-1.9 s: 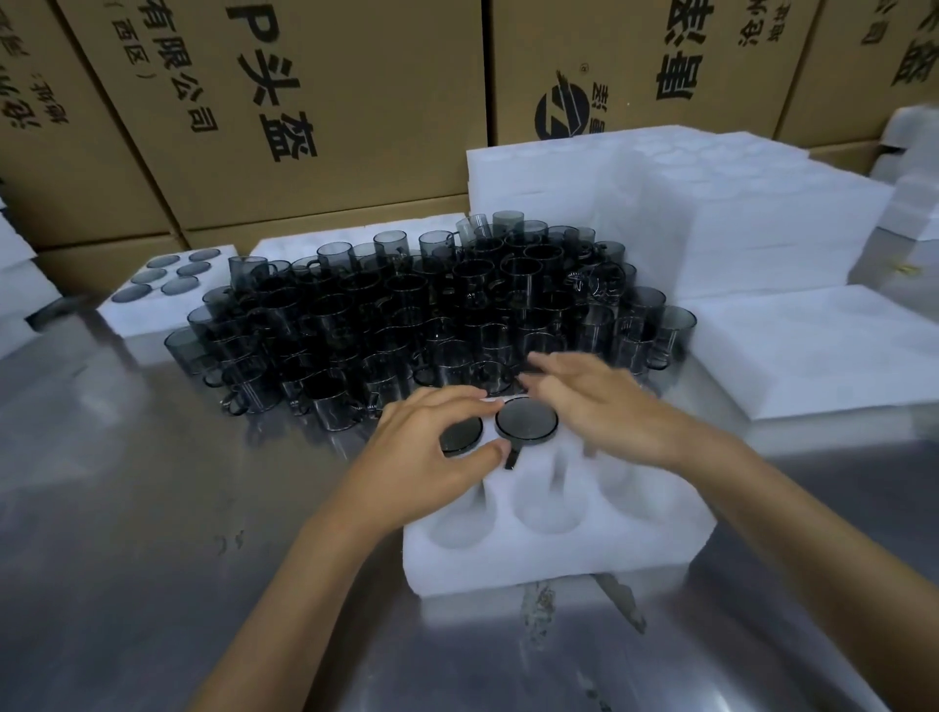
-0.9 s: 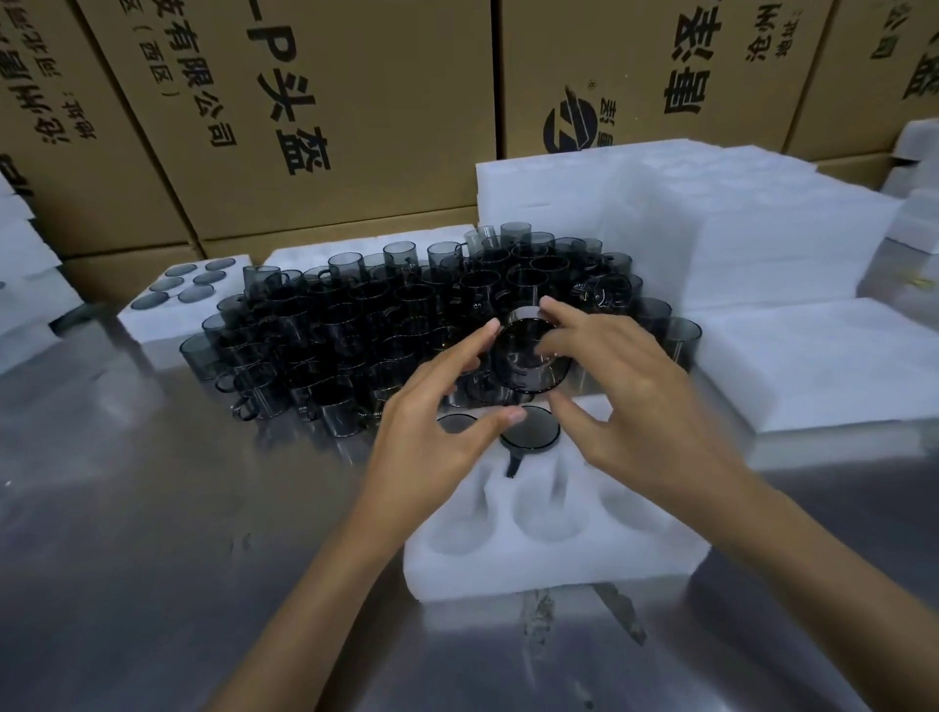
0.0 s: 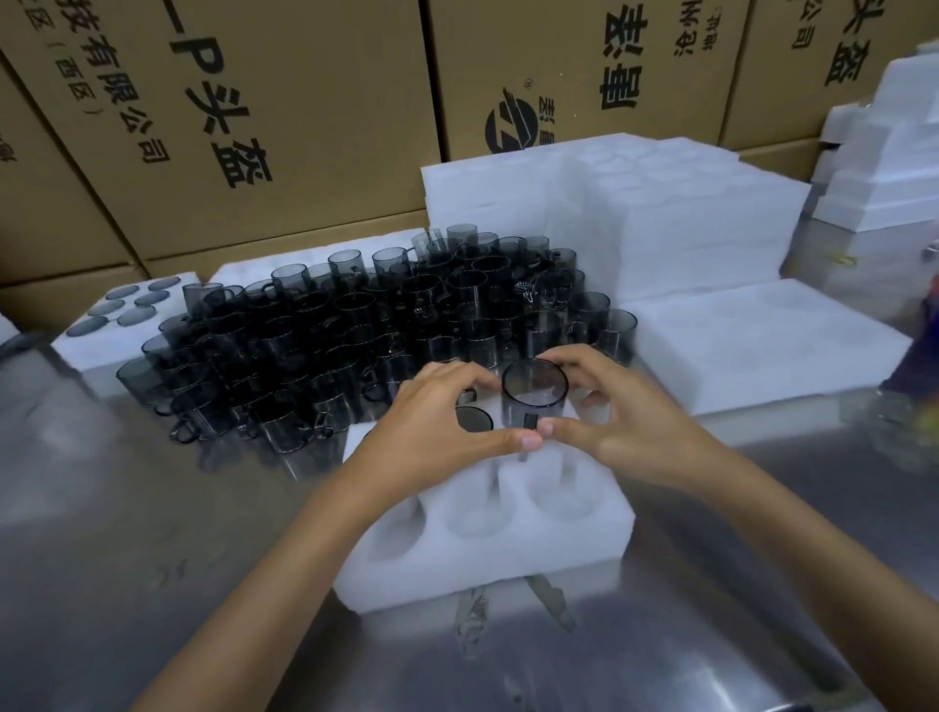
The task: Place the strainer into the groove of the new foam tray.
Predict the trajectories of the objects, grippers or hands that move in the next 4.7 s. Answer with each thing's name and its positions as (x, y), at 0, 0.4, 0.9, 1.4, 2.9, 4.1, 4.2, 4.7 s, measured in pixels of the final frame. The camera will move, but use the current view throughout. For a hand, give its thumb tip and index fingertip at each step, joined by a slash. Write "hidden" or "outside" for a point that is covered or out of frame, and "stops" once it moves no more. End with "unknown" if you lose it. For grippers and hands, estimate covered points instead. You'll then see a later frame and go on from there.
smoky glass cup with handle: (534, 392) (528, 400) (523, 403) (503, 406) (473, 381) stops
smoky glass cup with handle: hidden hidden hidden hidden (427, 364) (402, 351) (398, 345) (371, 363)
left hand: (543, 443)/(514, 389) (539, 445)/(518, 371) (533, 443)/(523, 370) (514, 446)/(501, 377) (382, 400)/(401, 386) (376, 385)/(393, 334) (399, 393)/(390, 315) (411, 413)/(370, 345)
right hand: (537, 427)/(533, 369) (532, 429)/(531, 353) (544, 395)/(538, 356) (519, 408)/(514, 368) (449, 349)/(466, 361) (433, 344)/(450, 366) (435, 345)/(446, 363) (408, 367)/(400, 326)

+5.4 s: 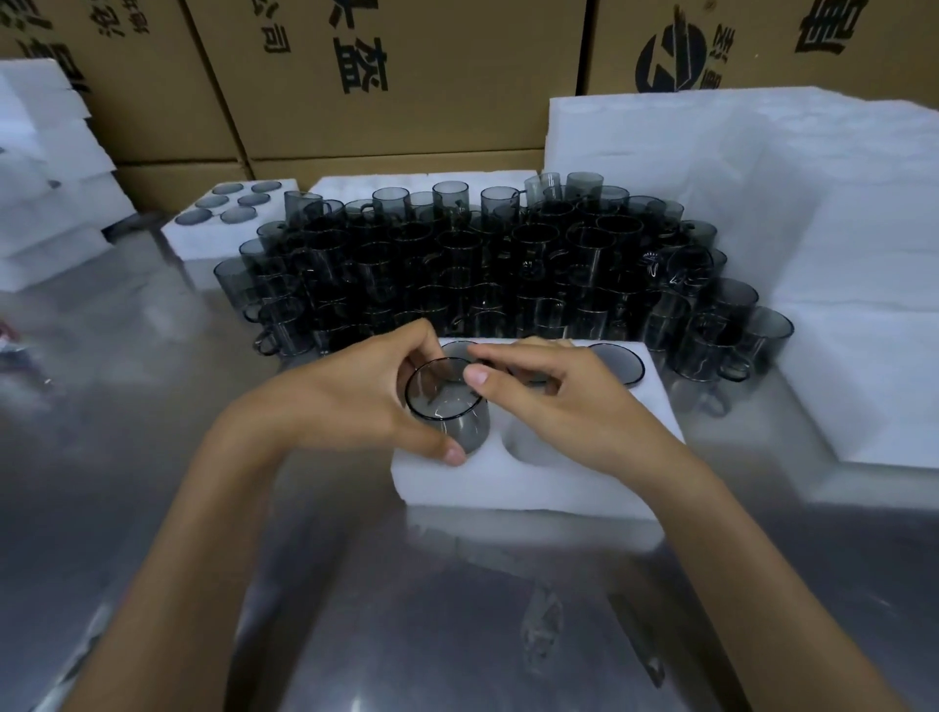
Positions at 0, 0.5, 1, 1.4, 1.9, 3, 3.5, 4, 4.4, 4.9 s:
smoky glass cup with handle: (446, 399) (440, 415) (438, 424) (443, 429) (440, 433) (470, 437) stops
smoky glass cup with handle: hidden hidden hidden hidden (357, 338) (474, 320) (542, 350) (543, 403) (545, 415) (541, 430)
left hand: (471, 458)/(444, 383) (450, 414)/(467, 387) (431, 431)/(456, 395) (454, 394)/(446, 354) (396, 353)/(382, 309) (531, 349)/(481, 272) (552, 403)/(535, 316) (556, 453)/(550, 363) (558, 469)/(546, 389) (552, 459)/(544, 406)
right hand: (470, 375)/(460, 353) (471, 395)/(466, 377) (478, 400)/(472, 399) (471, 404)/(476, 386) (475, 405)/(487, 333) (518, 316)/(517, 294) (562, 317)/(559, 296) (553, 361)/(558, 370) (561, 386)/(557, 351) (559, 413)/(557, 346)

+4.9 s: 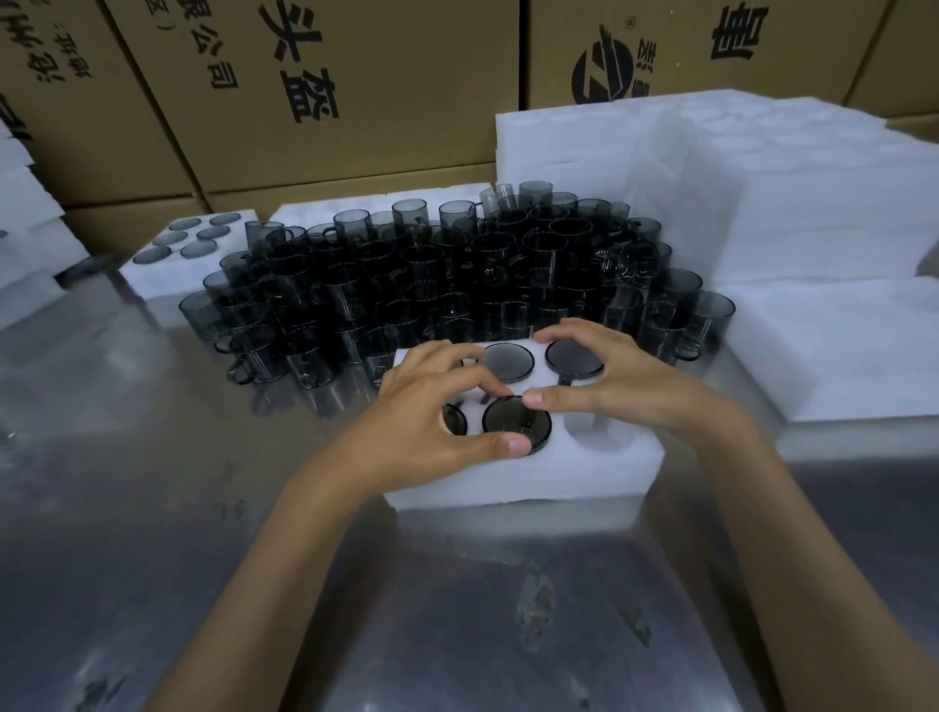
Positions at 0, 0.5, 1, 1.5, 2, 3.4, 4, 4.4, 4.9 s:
smoky glass cup with handle: (707, 321) (707, 321) (706, 317) (703, 321) (616, 286) (592, 369) (629, 405) (626, 409) (630, 418)
left hand: (528, 446)/(517, 400) (529, 448)/(518, 383) (526, 446)/(517, 387) (517, 398)/(513, 389) (486, 358)/(476, 298) (598, 416)/(571, 310) (618, 439)/(591, 369) (621, 446)/(584, 382) (625, 454)/(597, 390)
right hand: (530, 404)/(524, 343) (525, 391)/(526, 344) (673, 328)/(672, 321) (678, 344)/(698, 308) (595, 291)/(618, 289) (613, 346)/(575, 313) (625, 355)/(590, 353) (615, 358)/(586, 354) (621, 376)/(601, 344)

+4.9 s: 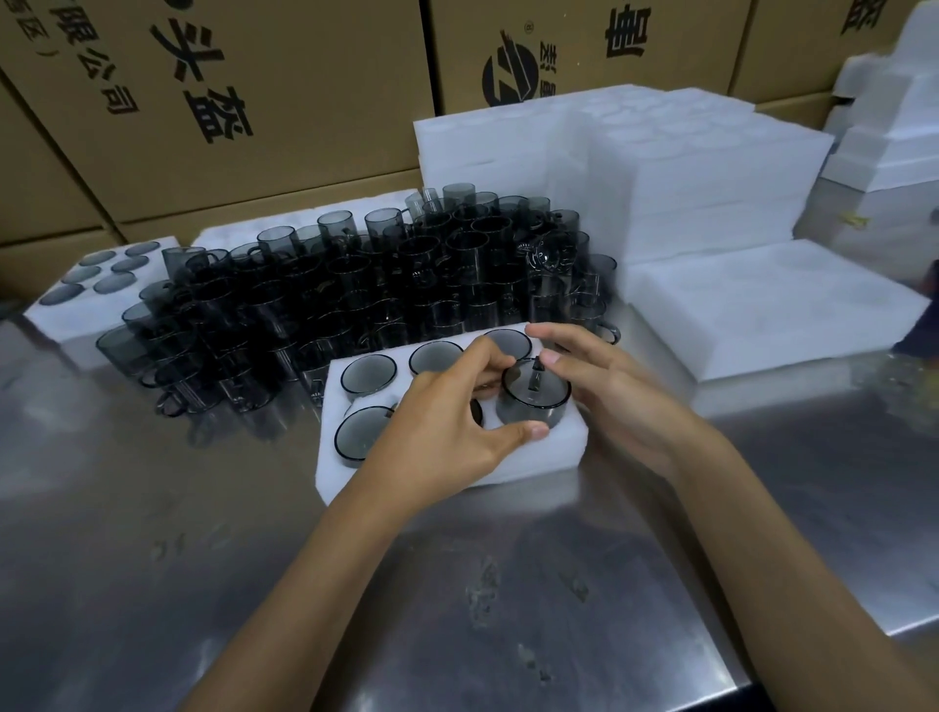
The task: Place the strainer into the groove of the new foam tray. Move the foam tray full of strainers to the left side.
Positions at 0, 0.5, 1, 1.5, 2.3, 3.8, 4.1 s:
white foam tray: (450, 415) (450, 415) (450, 415) (450, 415) (446, 424) hidden (77, 253)
smoky glass cup with handle: (368, 374) (368, 374) (368, 374) (368, 374) (358, 383) hidden (35, 252)
smoky glass cup with handle: (436, 358) (436, 358) hidden hidden (424, 367) hidden (44, 234)
smoky glass cup with handle: (506, 345) (506, 345) (506, 345) (506, 345) (496, 350) hidden (50, 220)
smoky glass cup with handle: (365, 435) (365, 435) (365, 435) (365, 435) (353, 446) hidden (95, 239)
smoky glass cup with handle: (471, 413) (471, 413) (471, 413) (471, 413) (449, 421) hidden (99, 224)
smoky glass cup with handle: (533, 393) (528, 396) (522, 406) (523, 405) (516, 410) hidden (101, 210)
left hand: (549, 430)/(516, 374) (525, 389)/(517, 374) (526, 413)/(506, 384) (528, 408)/(512, 380) (323, 351)/(306, 389) unknown
right hand: (538, 358)/(521, 331) (533, 368)/(517, 342) (546, 424)/(515, 380) (546, 417)/(514, 357) (531, 375)/(527, 391) (402, 338)/(390, 312) (407, 337)/(396, 321)

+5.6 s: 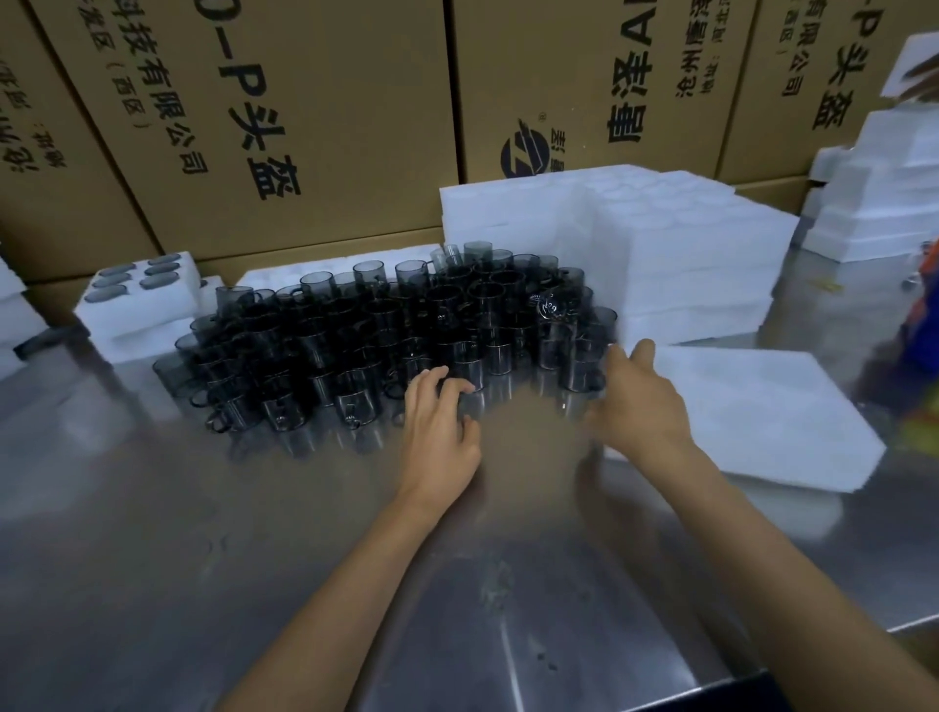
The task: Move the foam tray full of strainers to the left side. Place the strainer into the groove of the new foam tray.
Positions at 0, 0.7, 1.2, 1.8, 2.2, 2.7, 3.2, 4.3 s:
white foam tray: (741, 414) (529, 459) (490, 451) (464, 442) stops
smoky glass cup with handle: hidden hidden hidden (540, 335) (451, 345) (433, 356) (401, 351) (384, 386)
left hand: (462, 417)/(471, 389) (421, 381)/(426, 372) (389, 407)/(402, 386) (361, 400)/(370, 378) (385, 371)/(391, 341) (448, 394)/(427, 326) (397, 367)/(392, 335) (381, 403)/(386, 359)
right hand: (602, 402)/(613, 378) (384, 457)/(380, 442) (499, 364)/(500, 368) (544, 341)/(532, 339) (487, 347)/(450, 331) (464, 366)/(428, 341) (415, 390)/(427, 321) (411, 379)/(397, 367)

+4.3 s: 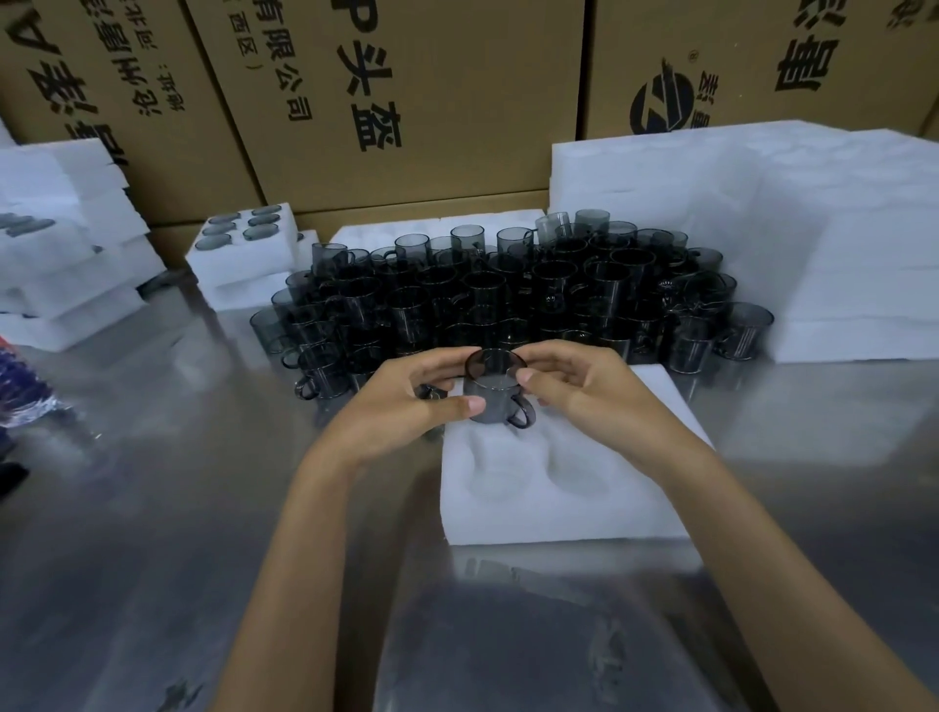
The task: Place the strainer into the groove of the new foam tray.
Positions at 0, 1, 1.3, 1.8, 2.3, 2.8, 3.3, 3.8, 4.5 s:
smoky glass cup with handle: hidden hidden hidden (397, 335) (413, 320) (543, 330) (575, 348) (567, 373) (563, 395)
left hand: (483, 400)/(492, 347) (482, 390)/(494, 363) (483, 394)/(490, 366) (397, 343)/(389, 303) (427, 324)/(423, 325) (570, 352)/(534, 301) (582, 383)/(560, 314) (582, 390)/(556, 345) (554, 393)/(554, 361)
right hand: (518, 375)/(504, 359) (509, 392)/(499, 364) (509, 397)/(497, 372) (510, 396)/(498, 371) (512, 391)/(503, 370) (565, 328)/(567, 304) (586, 326)/(579, 314) (586, 352)/(568, 335) (585, 380)/(579, 355)

